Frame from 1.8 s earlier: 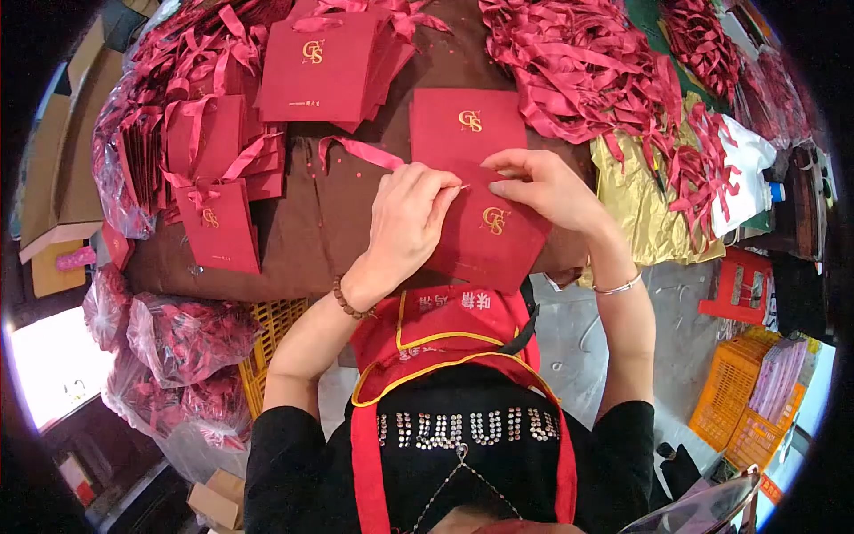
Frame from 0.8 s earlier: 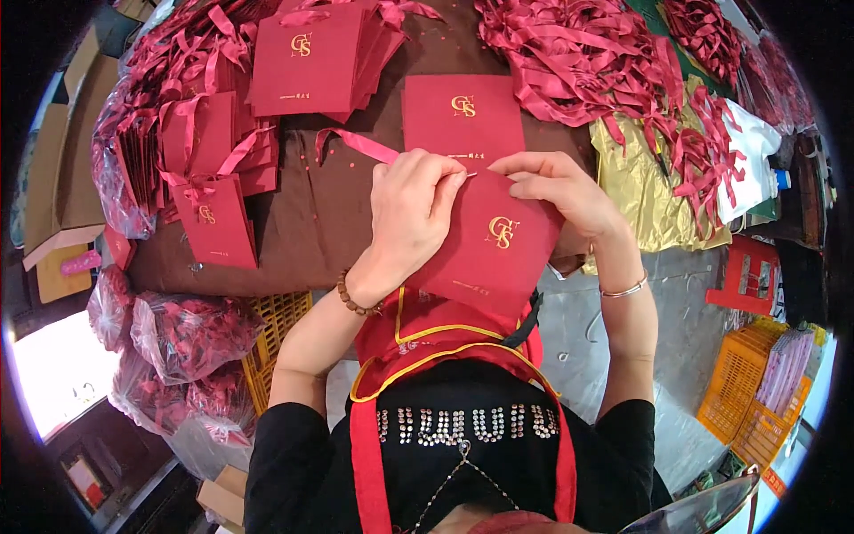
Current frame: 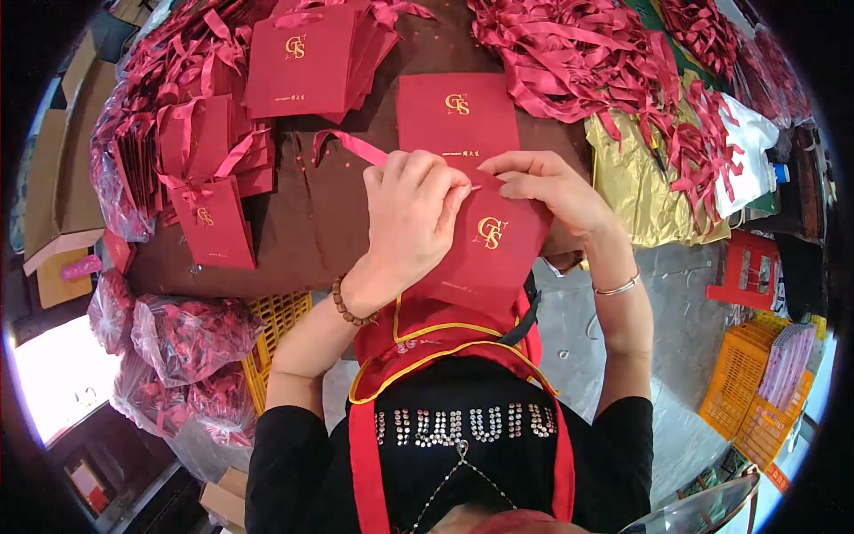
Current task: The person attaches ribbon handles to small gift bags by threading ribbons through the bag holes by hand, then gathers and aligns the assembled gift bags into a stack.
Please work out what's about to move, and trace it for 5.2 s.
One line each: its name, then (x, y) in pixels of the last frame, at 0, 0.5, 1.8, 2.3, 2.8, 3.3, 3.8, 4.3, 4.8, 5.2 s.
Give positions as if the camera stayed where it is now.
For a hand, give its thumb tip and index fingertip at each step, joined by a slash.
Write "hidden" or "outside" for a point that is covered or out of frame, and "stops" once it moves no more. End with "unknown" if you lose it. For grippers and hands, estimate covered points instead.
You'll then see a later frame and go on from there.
red paper gift bag with gold logo: (482, 243) (481, 247) (476, 241) (473, 251) (472, 250) (473, 242) (477, 244) (465, 249) (464, 252) (459, 247)
red satin ribbon: (367, 150) (364, 148) (364, 150) (366, 150) (371, 155) (372, 157) (375, 165) (445, 224) (441, 248) (439, 255)
left hand: (463, 189)/(460, 183) (451, 189)/(449, 183) (448, 193)/(444, 186) (433, 180)/(432, 175) (446, 196)/(447, 188) (450, 197)/(451, 192) (458, 208)/(462, 195) (450, 192)/(445, 192) (445, 201)/(438, 198) (453, 216)/(449, 218)
right hand: (502, 192)/(480, 177) (501, 191)/(478, 179) (511, 212)/(475, 184) (510, 212)/(473, 184) (501, 217)/(462, 187) (495, 216)/(463, 181) (487, 215)/(465, 186) (482, 210)/(475, 192) (476, 225)/(466, 210) (488, 232)/(464, 221)

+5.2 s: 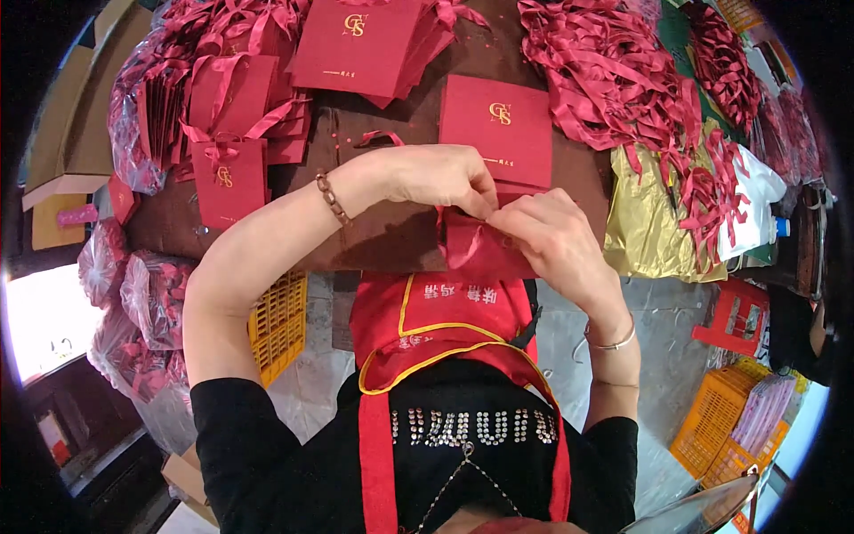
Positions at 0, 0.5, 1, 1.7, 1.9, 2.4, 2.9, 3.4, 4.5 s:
red paper gift bag with gold logo: (487, 248) (492, 244) (489, 252) (496, 229) (497, 227) (494, 227) (490, 226) (485, 241) (479, 242)
red satin ribbon: (463, 254) (481, 242) (472, 249) (446, 205) (432, 215) (387, 222) (437, 178) (408, 191) (409, 174)
left hand: (484, 218)/(477, 220) (500, 195)/(492, 197) (489, 201)/(484, 198) (421, 230)/(438, 192) (398, 254)/(410, 209) (333, 269)/(365, 239) (378, 140)/(396, 131) (495, 186)/(497, 176) (488, 206)/(497, 187)
right hand: (516, 239)/(497, 224) (516, 222)/(506, 204) (509, 230)/(494, 209) (516, 192)/(505, 171) (517, 185)/(507, 164) (525, 169)/(517, 148) (534, 217)/(545, 184) (508, 220)/(523, 192) (511, 218)/(511, 203)

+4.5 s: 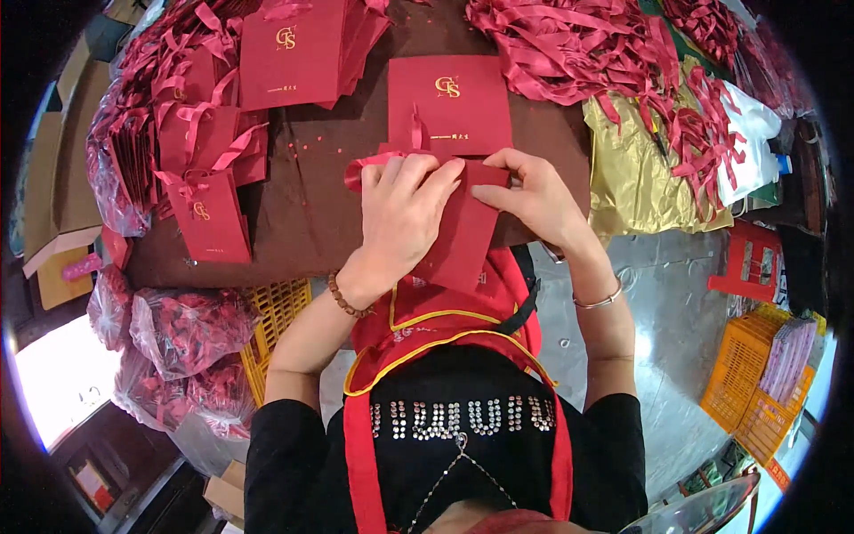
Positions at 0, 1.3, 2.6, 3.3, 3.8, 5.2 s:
red paper gift bag with gold logo: (451, 224) (459, 227) (441, 220) (464, 215) stops
red satin ribbon: (362, 170) (357, 172) (383, 152) (363, 154) (355, 156) (430, 201)
left hand: (451, 186)/(456, 165) (457, 193)/(448, 193) (452, 179)/(447, 183) (473, 184)/(474, 180) (471, 180)/(472, 173) (475, 171)/(467, 174)
right hand: (480, 193)/(479, 178) (483, 198)/(486, 178) (464, 193)/(469, 174) (491, 199)/(497, 182) (497, 196)/(499, 174) (502, 200)/(503, 181)

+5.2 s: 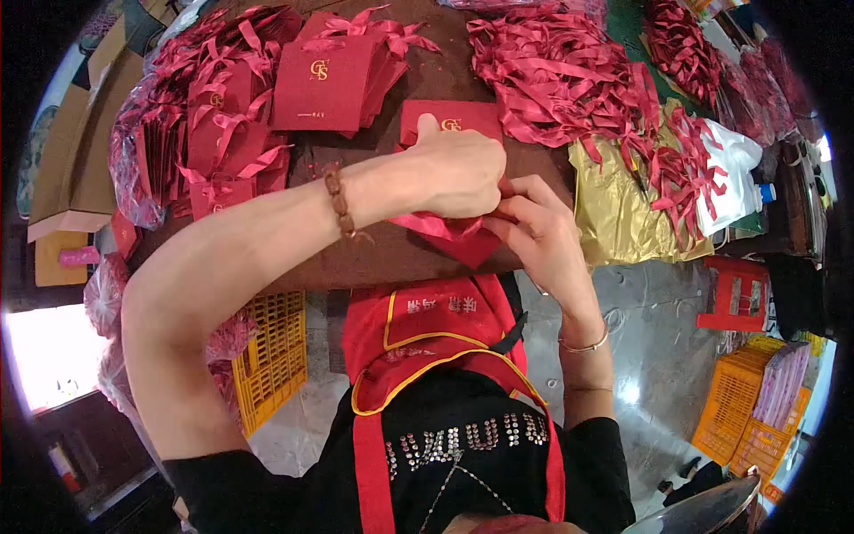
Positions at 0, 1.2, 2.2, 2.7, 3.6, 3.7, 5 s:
red paper gift bag with gold logo: (462, 235) (432, 222) (437, 181) stops
red satin ribbon: (430, 224) (414, 138) (477, 128) stops
red satin ribbon: hidden hidden hidden hidden (579, 56) (579, 55) (361, 240)
left hand: (471, 196)/(463, 200) (396, 69)/(408, 46) (391, 179)/(382, 139) (514, 118)/(515, 108) (563, 21)/(570, 31) (565, 21)/(572, 31) (350, 164)/(366, 160)
right hand: (493, 224)/(494, 207) (483, 240)/(486, 238) (552, 180)/(559, 169) (519, 211)/(520, 204) (491, 169)/(485, 151) (488, 171)/(482, 152) (426, 169)/(426, 138)

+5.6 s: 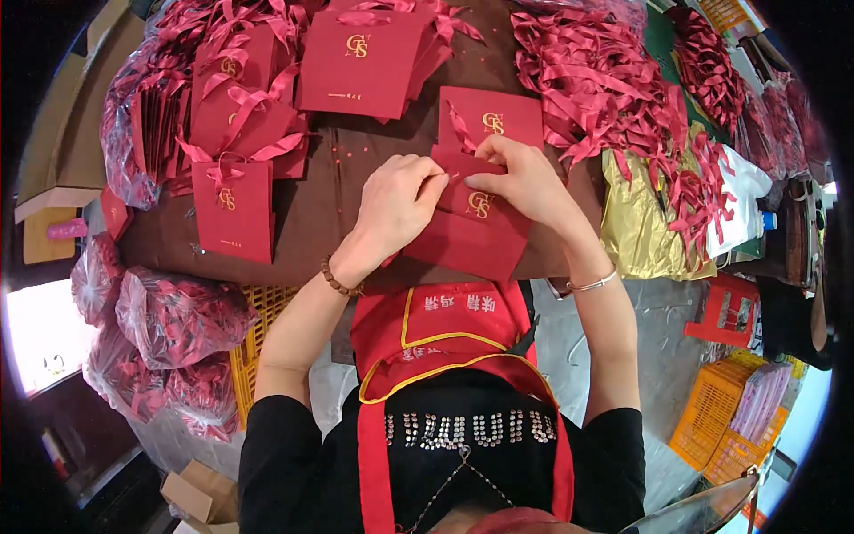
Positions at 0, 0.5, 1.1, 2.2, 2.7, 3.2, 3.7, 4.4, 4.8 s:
red paper gift bag with gold logo: (471, 218) (471, 228) (471, 238) (466, 245) (470, 250) (466, 250) (481, 246) (483, 237) (497, 244)
red satin ribbon: (462, 131) (472, 139) (473, 144) hidden hidden hidden (468, 171) (559, 195) (480, 154)
red satin ribbon: (451, 178) (457, 179) (460, 188) (454, 235) (410, 263) (400, 265) (414, 261) (442, 235) (459, 169)
left hand: (443, 179)/(435, 178) (449, 181)/(439, 180) (453, 187)/(441, 189) (464, 183)/(461, 179) (453, 217)/(449, 215) (479, 174)/(465, 179) (422, 147)/(400, 146) (461, 167)/(459, 167) (515, 201)/(512, 195)
right hand: (474, 181)/(482, 157) (479, 193)/(480, 165) (478, 202)/(472, 172) (481, 216)/(488, 196) (479, 237)/(481, 223) (475, 241)/(466, 228) (488, 215)/(483, 194) (544, 231)/(553, 226) (540, 217)/(546, 198)

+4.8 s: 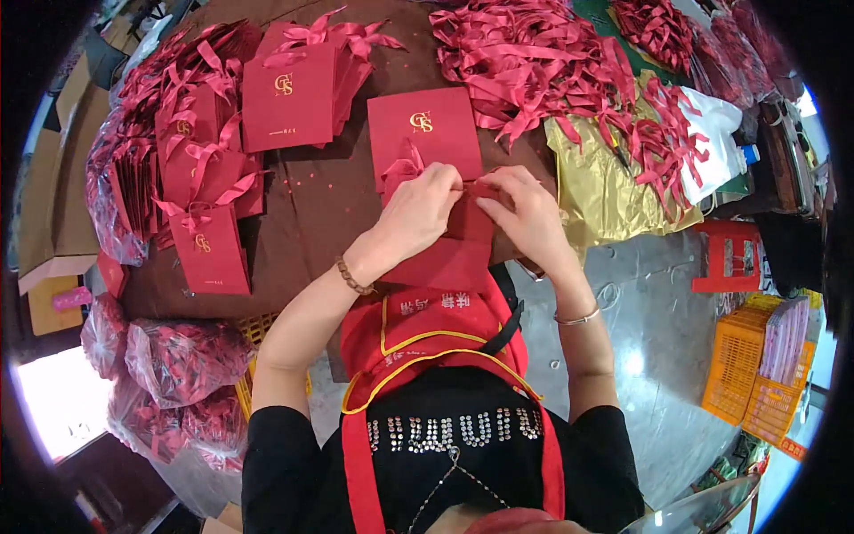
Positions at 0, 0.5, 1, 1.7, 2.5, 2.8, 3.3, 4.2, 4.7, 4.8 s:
red paper gift bag with gold logo: (451, 238) (438, 241) (437, 244) (448, 243) (424, 216) (428, 213) (455, 249) (462, 341) (467, 301) (465, 286)
red satin ribbon: (414, 155) (416, 150) (416, 154) (424, 153) hidden hidden (416, 147) (407, 244) hidden hidden
red satin ribbon: (396, 174) (395, 167) (395, 163) (405, 159) (408, 159) (406, 163) (390, 159) (367, 288) (452, 305) (452, 287)
left hand: (456, 191)/(453, 187) (445, 183)/(441, 183) (438, 208)/(443, 196) (450, 206)/(445, 205) (450, 192)/(451, 177) (457, 189)/(462, 175) (452, 226)/(453, 210) (479, 319)/(471, 306) (460, 251)/(464, 254) (457, 236)/(463, 238)
right hand: (486, 201)/(489, 181) (475, 215)/(481, 195) (475, 202)/(479, 198) (479, 205)/(482, 201) (474, 183)/(478, 177) (477, 188)/(480, 180) (480, 237)/(483, 225) (495, 320)/(498, 306) (492, 280)/(478, 269) (490, 267)/(474, 256)

